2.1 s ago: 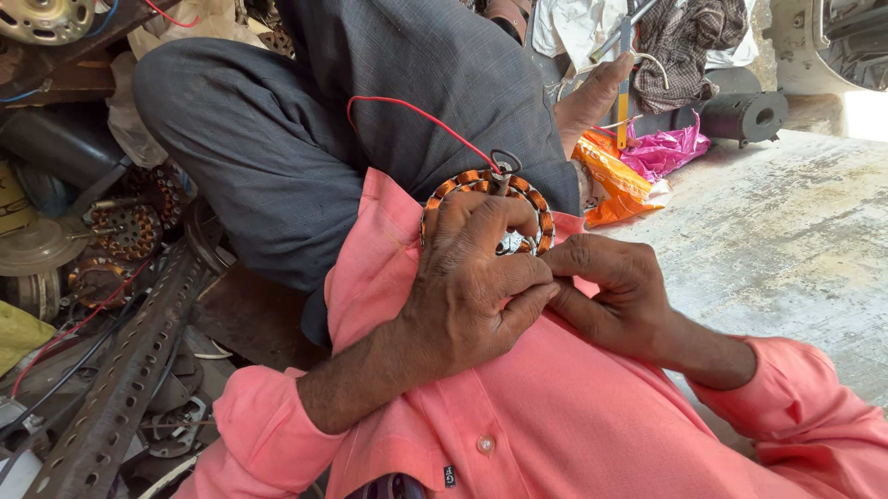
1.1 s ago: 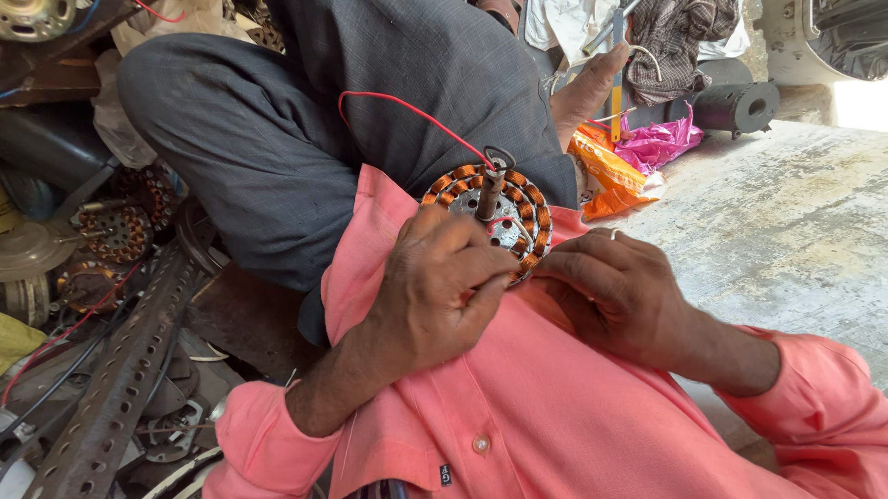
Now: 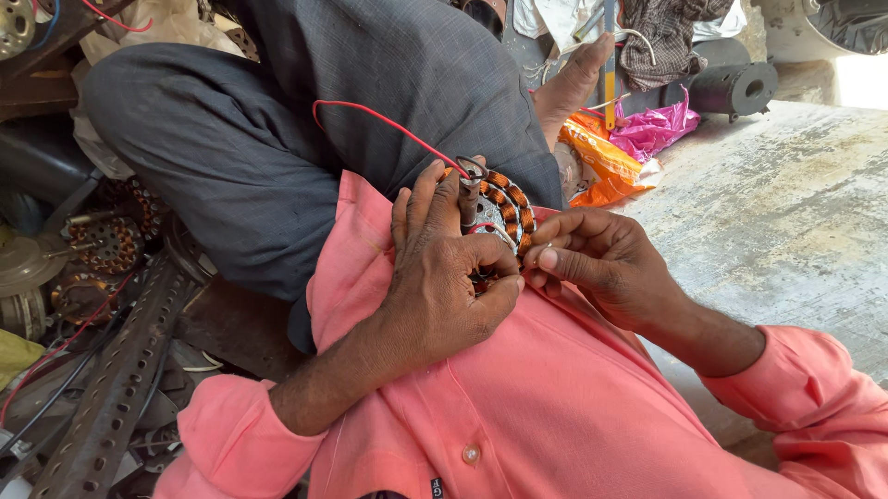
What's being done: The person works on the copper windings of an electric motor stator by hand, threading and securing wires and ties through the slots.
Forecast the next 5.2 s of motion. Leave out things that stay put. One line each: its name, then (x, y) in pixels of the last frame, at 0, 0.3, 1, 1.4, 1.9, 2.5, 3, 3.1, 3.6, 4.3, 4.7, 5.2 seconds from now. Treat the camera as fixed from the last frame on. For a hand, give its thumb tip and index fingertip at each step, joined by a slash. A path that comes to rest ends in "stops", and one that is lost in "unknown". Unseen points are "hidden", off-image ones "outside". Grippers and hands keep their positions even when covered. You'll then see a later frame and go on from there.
copper-wound motor stator with red lead: (475, 226) (476, 228) (474, 230) (474, 229) (472, 228) (470, 230) (468, 234) (467, 231) (466, 225) (464, 229) stops
black mobile phone: (384, 495) (384, 495) (384, 495) (384, 495) (384, 495) (384, 495) (373, 489) (364, 484) outside (247, 307) stops
left hand: (510, 286)/(508, 274) (514, 287)/(509, 278) (515, 288)/(510, 280) (516, 287)/(509, 276) (508, 291)/(500, 274) (508, 288)/(503, 271) outside/(300, 494) outside/(301, 492) outside/(207, 492) (208, 285)/(200, 274) (277, 288)/(270, 271) (501, 288)/(482, 301)
right hand: (550, 256)/(536, 245) (548, 256)/(534, 244) (544, 260)/(532, 247) (542, 264)/(532, 249) (543, 266)/(533, 249) (538, 274)/(530, 247) (540, 271)/(534, 246) (541, 271)/(535, 246) (541, 265)/(533, 241) (536, 270)/(527, 245) stops

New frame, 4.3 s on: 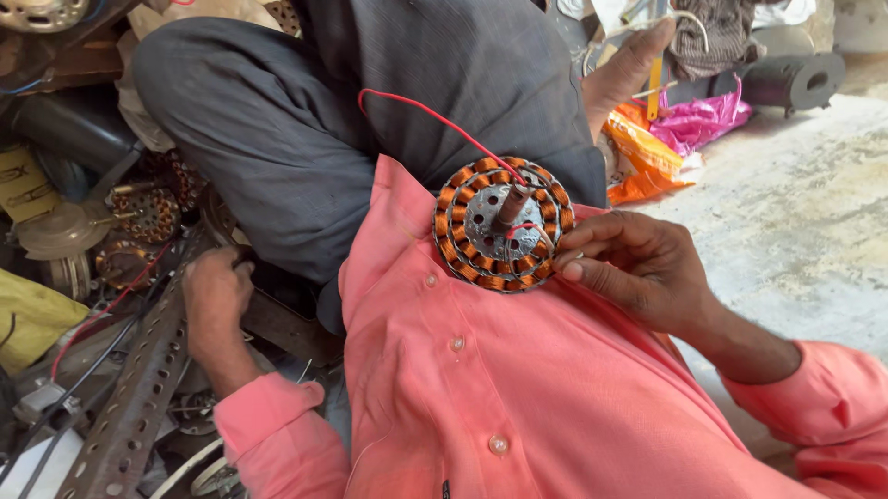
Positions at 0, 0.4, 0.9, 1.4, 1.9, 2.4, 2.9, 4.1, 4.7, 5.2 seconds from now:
left hand: (246, 265)/(239, 253) (318, 278)/(313, 260) (544, 291)/(523, 303) (547, 292)/(523, 303) (530, 312)/(546, 269) (524, 302)/(525, 271) (542, 293)/(550, 276) (545, 286)/(539, 277) stops
right hand: (577, 271)/(568, 245) (572, 271)/(562, 245) (574, 267)/(566, 242) (571, 278)/(568, 263) (563, 288)/(557, 265) (553, 305)/(549, 279) (564, 292)/(568, 280) (583, 265)/(570, 251) stops

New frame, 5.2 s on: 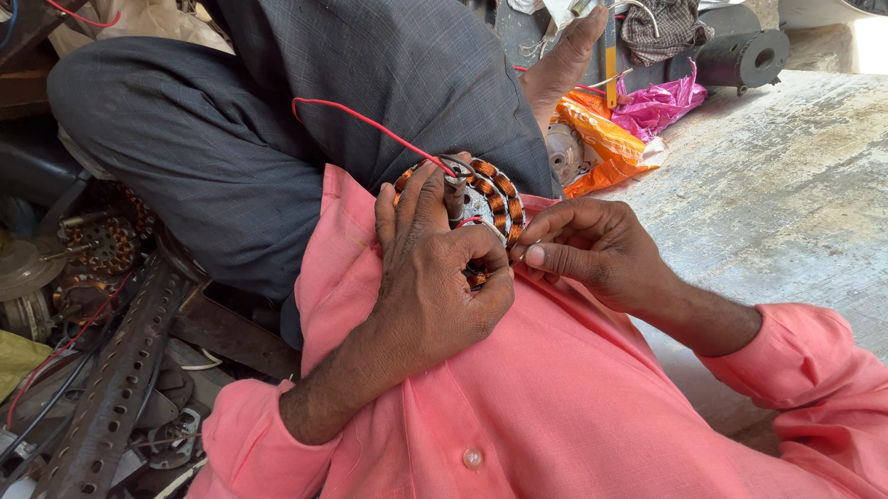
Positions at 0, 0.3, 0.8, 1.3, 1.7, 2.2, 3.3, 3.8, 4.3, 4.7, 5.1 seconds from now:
left hand: (502, 276)/(492, 269) (504, 275)/(494, 269) (504, 275)/(499, 263) (502, 281)/(498, 268) (505, 279)/(496, 269) (505, 279)/(494, 271) (496, 272)/(492, 256) (491, 272)/(486, 257) (472, 265)/(472, 250) (498, 278)/(492, 253) (497, 267)/(493, 254)
right hand: (537, 256)/(525, 241) (536, 257)/(525, 243) (533, 269)/(519, 244) (540, 253)/(531, 244) (543, 253)/(529, 239) (542, 255)/(529, 242) (534, 262)/(523, 242) (520, 268)/(517, 255) (501, 272)/(496, 257) (524, 257)/(514, 241) (518, 258)/(520, 248)

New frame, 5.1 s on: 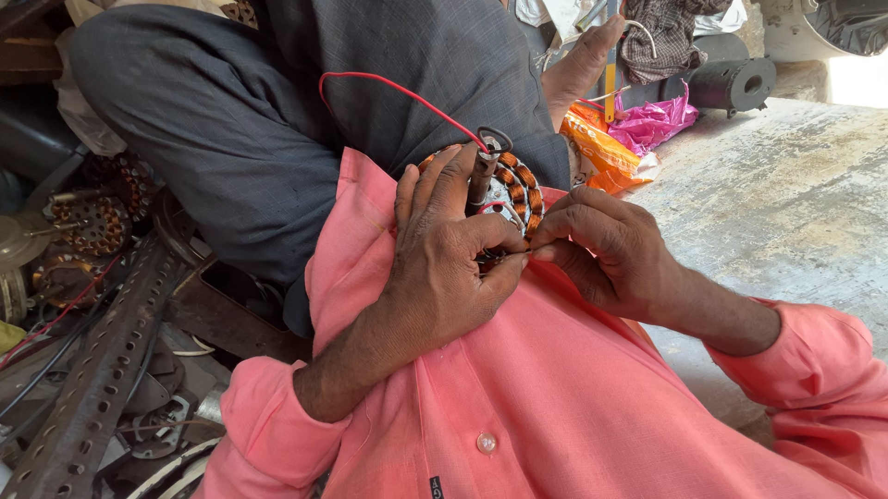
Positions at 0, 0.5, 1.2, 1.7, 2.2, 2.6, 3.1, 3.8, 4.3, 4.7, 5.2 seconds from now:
copper-wound motor stator with red lead: (479, 209) (479, 209) (474, 214) (471, 217) (469, 220) (479, 214) (485, 215) (478, 215) (484, 185) (484, 185) (481, 224)
short white insulating sleeve: hidden hidden hidden hidden hidden hidden hidden hidden (520, 237) (514, 217) hidden
left hand: (518, 261)/(517, 248) (508, 267)/(508, 256) (468, 247)/(476, 234) (468, 270)/(463, 234) outside outside outside outside (504, 227)/(493, 210) (497, 237)/(508, 232) (481, 253)/(486, 232)
right hand: (540, 254)/(544, 243) (544, 254)/(535, 239) (535, 251)/(505, 232) (550, 239)/(520, 221) (565, 207)/(520, 180) (558, 191)/(554, 165) (558, 184)/(555, 159) (549, 177)/(551, 155) (508, 252)/(525, 208) (523, 267)/(529, 231) (527, 249)/(522, 240)

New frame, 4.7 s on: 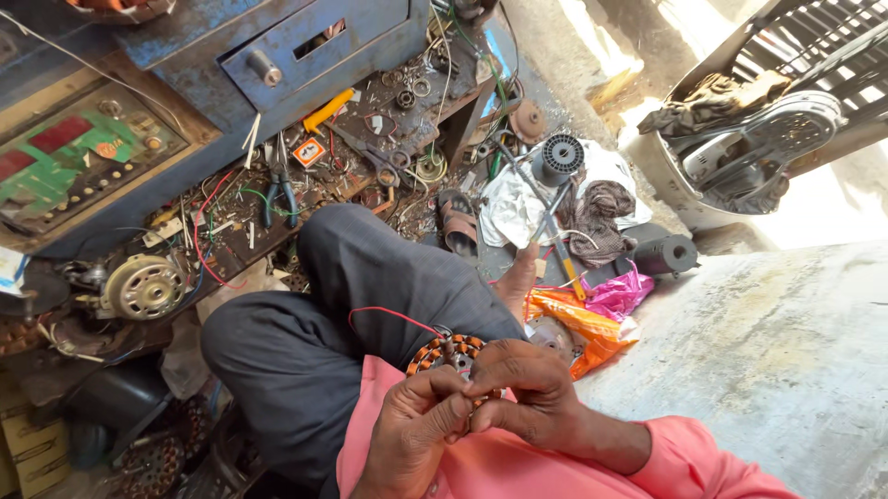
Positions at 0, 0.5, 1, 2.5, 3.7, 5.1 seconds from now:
copper-wound motor stator with red lead: (450, 366) (457, 396) (464, 378) (458, 375) stops
short white insulating sleeve: (469, 387) hidden hidden (487, 389) stops
left hand: (463, 404)/(471, 399) (462, 419)/(461, 402) (465, 409)/(466, 393) (487, 403)/(483, 392) stops
right hand: (479, 422)/(477, 395) (494, 409)/(488, 403) (511, 405)/(495, 393) (505, 400)/(493, 382) (511, 372)/(505, 365) (503, 386)/(499, 370)

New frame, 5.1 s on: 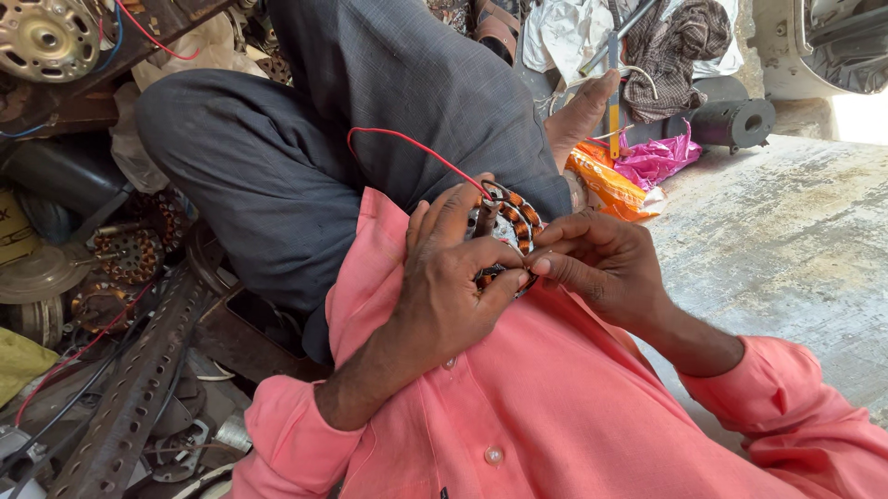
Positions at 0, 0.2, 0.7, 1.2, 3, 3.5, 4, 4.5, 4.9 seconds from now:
thin pale strip: hidden hidden hidden hidden hidden hidden hidden (508, 241) (537, 263)
left hand: (517, 278)/(515, 262) (505, 272)/(507, 260) (505, 277)/(508, 261) (511, 277)/(509, 258) (458, 271)/(453, 256) unknown
right hand: (544, 262)/(541, 242) (540, 266)/(538, 254) (532, 268)/(536, 243) (518, 265)/(522, 256) (530, 260)/(527, 238) (575, 187)/(577, 165) (546, 210)/(559, 166) (519, 260)/(519, 238) (527, 271)/(538, 253)

